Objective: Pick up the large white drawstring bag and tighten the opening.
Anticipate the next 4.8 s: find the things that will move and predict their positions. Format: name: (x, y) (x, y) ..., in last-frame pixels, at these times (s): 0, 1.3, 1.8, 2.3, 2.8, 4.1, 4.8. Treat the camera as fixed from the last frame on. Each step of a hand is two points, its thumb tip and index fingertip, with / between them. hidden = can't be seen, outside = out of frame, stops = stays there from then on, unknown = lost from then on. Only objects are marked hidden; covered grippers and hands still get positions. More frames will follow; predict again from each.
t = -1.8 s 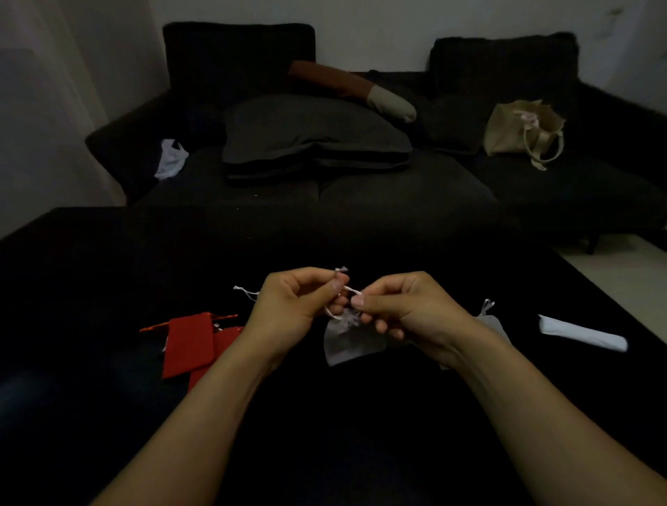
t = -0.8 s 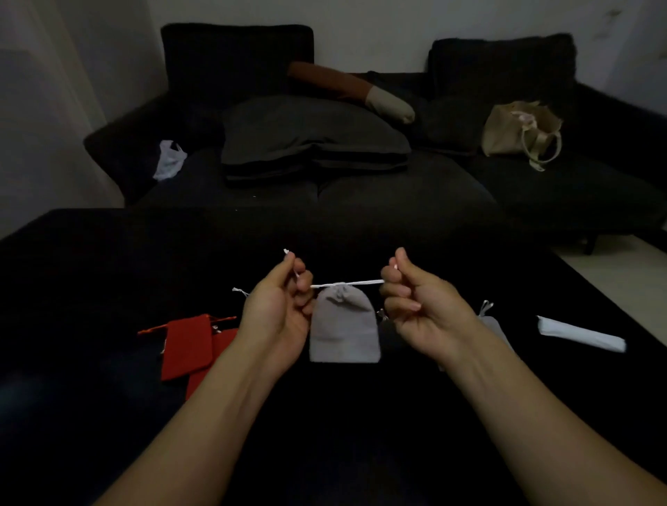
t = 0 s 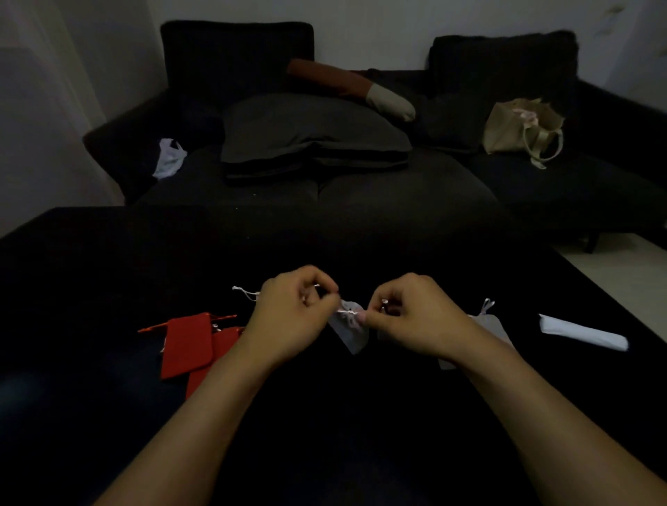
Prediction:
large white drawstring bag: (350, 328) (353, 354) (324, 358) (328, 352) (329, 329) (341, 366) (350, 345)
left hand: (334, 293)/(338, 295) (350, 293)/(358, 302) (349, 302)/(361, 313) (348, 293)/(359, 301) (345, 285)/(356, 289) (359, 317)/(360, 273) (353, 287)/(357, 284)
right hand: (353, 313)/(369, 323) (355, 301)/(350, 295) (350, 308)/(354, 311) (358, 297)/(347, 287) (355, 278)/(354, 288) (366, 301)/(359, 301) (358, 295)/(351, 293)

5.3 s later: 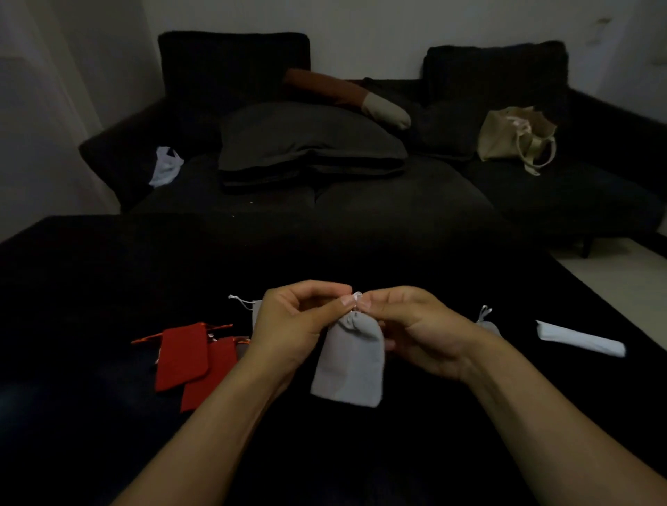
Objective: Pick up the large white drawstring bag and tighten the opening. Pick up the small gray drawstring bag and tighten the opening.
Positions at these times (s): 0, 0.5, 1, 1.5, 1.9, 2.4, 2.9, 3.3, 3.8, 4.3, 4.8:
large white drawstring bag: (351, 361) (350, 368) (354, 371) (353, 365) (354, 349) (360, 346) (356, 366) stops
small gray drawstring bag: (243, 352) (243, 352) (243, 352) (243, 352) (243, 352) (243, 352) (243, 352) (243, 352) (239, 364) (241, 352) (301, 296)
left hand: (350, 302)/(351, 291) (357, 313)/(356, 296) (355, 326)/(366, 319) (356, 321)/(362, 316) (343, 302)/(344, 310) (340, 302)/(346, 310) (282, 326)/(249, 310) (240, 345)/(226, 302) (218, 393)/(199, 334) (211, 395)/(193, 340) (275, 268)/(297, 275)
right hand: (353, 302)/(340, 319) (351, 297)/(351, 319) (354, 315)/(359, 327) (354, 308)/(357, 323) (366, 298)/(368, 312) (367, 293)/(368, 315) (359, 323)/(372, 334) (284, 352)/(278, 340) (237, 355)/(239, 368) (247, 345)/(255, 323) (318, 299)/(314, 273)

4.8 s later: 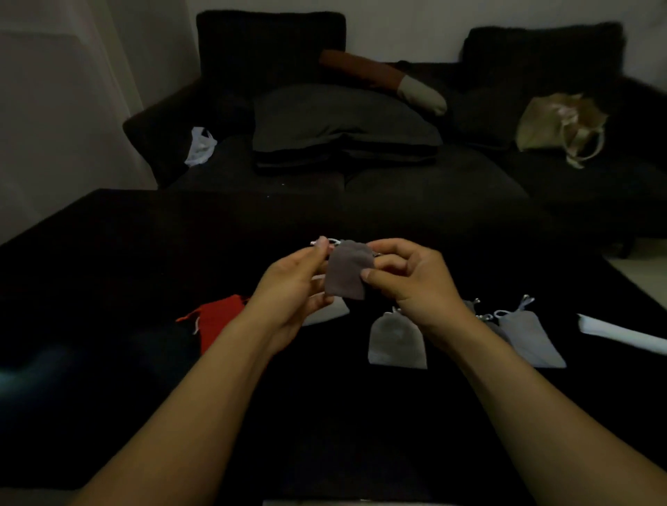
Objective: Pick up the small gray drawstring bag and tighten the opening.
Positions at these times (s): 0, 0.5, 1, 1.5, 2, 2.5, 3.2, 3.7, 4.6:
small gray drawstring bag: (349, 270) (414, 278) (414, 285) (375, 260) (394, 271) (383, 279) (404, 285) (391, 292) (413, 331)
left hand: (325, 242)/(344, 251) (407, 243)/(413, 254) (381, 251)/(397, 248) (319, 229)/(343, 255) (344, 226)/(361, 260) (342, 228)/(359, 258) (346, 223)/(359, 249) (378, 243)/(392, 237) (405, 267)/(420, 292)
right hand: (365, 275)/(362, 249) (421, 287)/(420, 274) (433, 260)/(426, 252) (471, 245)/(469, 239) (445, 263)/(438, 247) (405, 272)/(404, 293) (442, 226)/(457, 267) (412, 254)/(417, 227) (425, 268)/(416, 273)

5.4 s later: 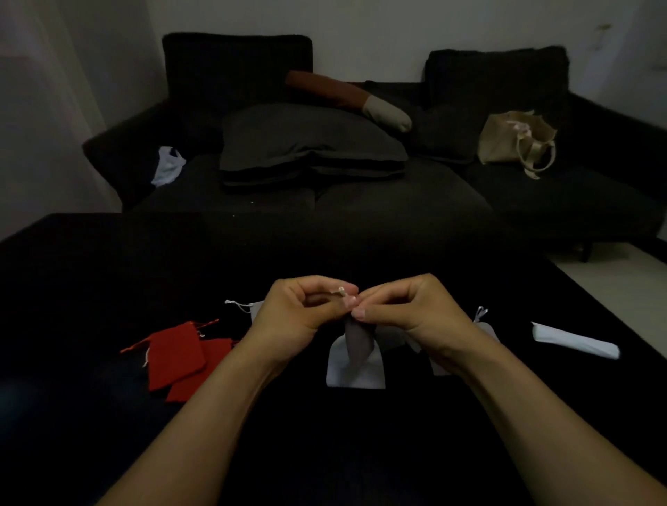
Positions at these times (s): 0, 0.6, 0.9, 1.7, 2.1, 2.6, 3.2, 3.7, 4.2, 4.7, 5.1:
small gray drawstring bag: (359, 342) (355, 339) (347, 343) (353, 341) (374, 339) (375, 324) (364, 243) (360, 297) (354, 319) (362, 327) (346, 324)
left hand: (352, 303)/(356, 290) (353, 293)/(354, 285) (358, 291)/(359, 282) (363, 288)/(361, 278) (360, 287)/(366, 278) (351, 278)/(362, 272) (318, 254)/(337, 261) (326, 261)/(346, 270) (325, 274)/(335, 264) (349, 297)/(354, 316) (345, 284)/(362, 292)
right hand: (358, 315)/(354, 310) (352, 307)/(353, 282) (361, 308)/(345, 297) (358, 303)/(355, 306) (368, 290)/(367, 296) (376, 268)/(367, 267) (386, 269)/(369, 252) (382, 266)/(373, 264) (365, 290)/(372, 314) (365, 300)/(368, 317) (359, 300)/(361, 323)

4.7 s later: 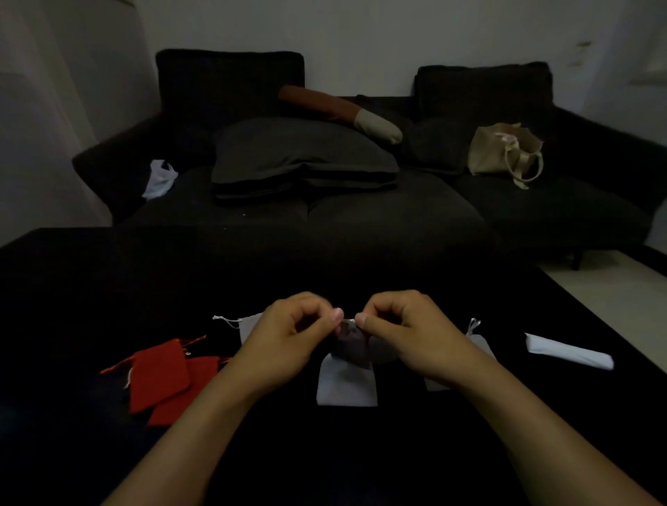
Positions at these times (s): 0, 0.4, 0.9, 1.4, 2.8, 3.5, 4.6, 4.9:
small gray drawstring bag: (351, 343) (335, 340) (346, 352) (341, 370) (331, 375) (350, 380) (366, 352) (372, 360)
left hand: (338, 312)/(343, 332) (334, 298)/(351, 306) (344, 308)/(348, 304) (348, 328)/(360, 326) (335, 332)/(336, 311) (351, 334)/(346, 302) (350, 310)/(358, 306) (355, 317)/(362, 308)
right hand: (354, 314)/(358, 332) (348, 315)/(351, 338) (360, 309)/(363, 313) (357, 331)/(347, 321) (357, 328)/(349, 318) (354, 323)/(348, 319) (361, 314)/(351, 324) (362, 320)/(352, 328)

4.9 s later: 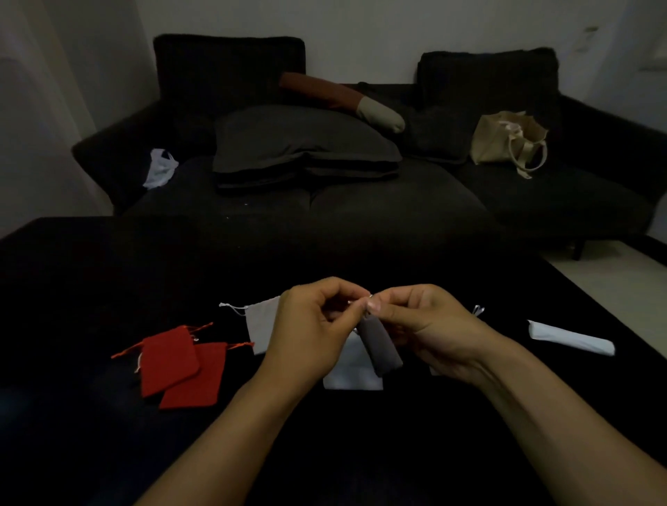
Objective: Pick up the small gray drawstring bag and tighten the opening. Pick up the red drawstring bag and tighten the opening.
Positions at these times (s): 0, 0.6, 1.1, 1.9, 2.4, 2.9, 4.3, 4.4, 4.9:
small gray drawstring bag: (379, 344) (375, 333) (375, 333) (373, 347) (370, 348) (371, 356) (409, 346) stops
left hand: (363, 303)/(370, 294) (359, 297)/(364, 286) (361, 293)/(369, 279) (366, 307)/(373, 299) (362, 310)/(371, 304) (364, 315)/(367, 317) (279, 330)/(280, 305) (253, 338)/(239, 312) (221, 392)/(209, 330)
right hand: (369, 305)/(359, 314) (367, 296)/(355, 304) (367, 288)/(353, 303) (367, 301)/(363, 311) (364, 305)/(363, 313) (362, 311)/(350, 316) (346, 312)/(350, 302) (290, 354)/(284, 332) (223, 365)/(239, 339)

